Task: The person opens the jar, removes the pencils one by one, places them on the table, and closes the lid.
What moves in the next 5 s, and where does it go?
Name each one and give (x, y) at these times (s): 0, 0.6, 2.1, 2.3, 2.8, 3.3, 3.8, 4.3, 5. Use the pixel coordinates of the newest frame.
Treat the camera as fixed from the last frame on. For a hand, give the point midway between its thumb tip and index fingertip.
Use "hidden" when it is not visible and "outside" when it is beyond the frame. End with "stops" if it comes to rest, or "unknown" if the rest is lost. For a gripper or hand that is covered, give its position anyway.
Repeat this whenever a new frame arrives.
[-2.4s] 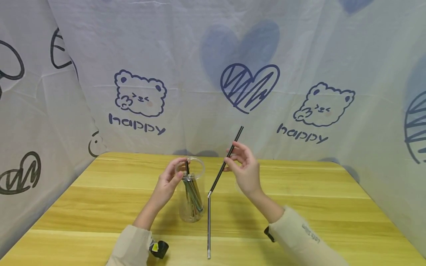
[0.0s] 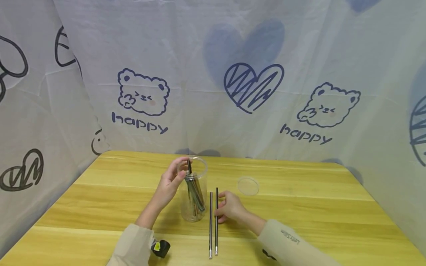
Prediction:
right hand: (215, 200) (213, 205) (214, 195) (215, 189) (214, 172) (209, 159) (194, 168) (193, 174) (195, 170)

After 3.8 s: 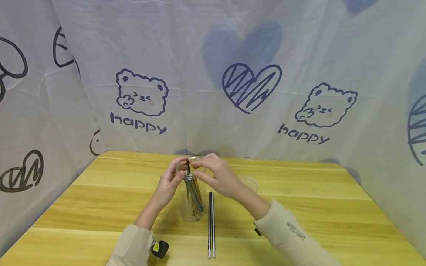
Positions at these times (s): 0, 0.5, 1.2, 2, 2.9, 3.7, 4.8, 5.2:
yellow pencil: hidden hidden hidden hidden (206, 162) (221, 148) (234, 158) (231, 170)
right hand: (193, 167) (191, 173) (194, 170) (194, 169) (212, 146) (224, 139) (235, 147) (231, 157)

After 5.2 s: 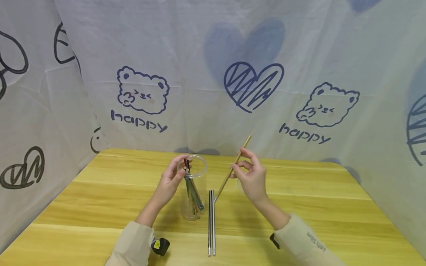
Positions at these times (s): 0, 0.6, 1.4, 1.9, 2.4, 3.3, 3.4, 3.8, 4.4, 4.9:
yellow pencil: (232, 169) (225, 189) (222, 208) (220, 217) (218, 221) stops
right hand: (233, 156) (225, 172) (220, 187) (218, 195) (216, 201) (214, 203) (214, 203) (215, 198) (215, 189) (215, 179)

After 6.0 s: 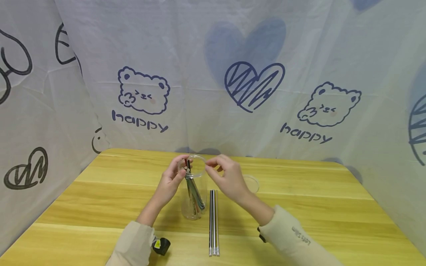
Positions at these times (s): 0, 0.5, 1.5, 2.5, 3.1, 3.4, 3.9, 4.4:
dark blue pencil: hidden hidden hidden hidden (198, 182) (200, 180) (201, 170) (202, 161)
right hand: (205, 164) (196, 166) (190, 174) (192, 170) (198, 159) (200, 155) (202, 154) (204, 146)

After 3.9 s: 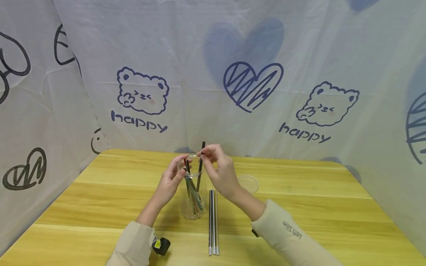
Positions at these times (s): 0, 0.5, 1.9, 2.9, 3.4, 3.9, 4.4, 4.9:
dark blue pencil: (200, 170) (201, 161) (233, 138) (238, 160) (238, 175) (237, 186) (234, 199) (234, 208)
right hand: (201, 153) (204, 146) (234, 131) (237, 152) (236, 165) (236, 173) (232, 184) (231, 192)

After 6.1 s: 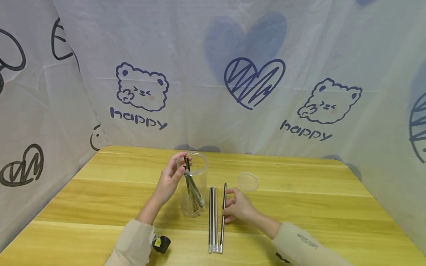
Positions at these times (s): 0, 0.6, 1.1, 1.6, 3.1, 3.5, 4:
right hand: (222, 198) (219, 201) (218, 203) (218, 194) (207, 162) (197, 164) (188, 168)

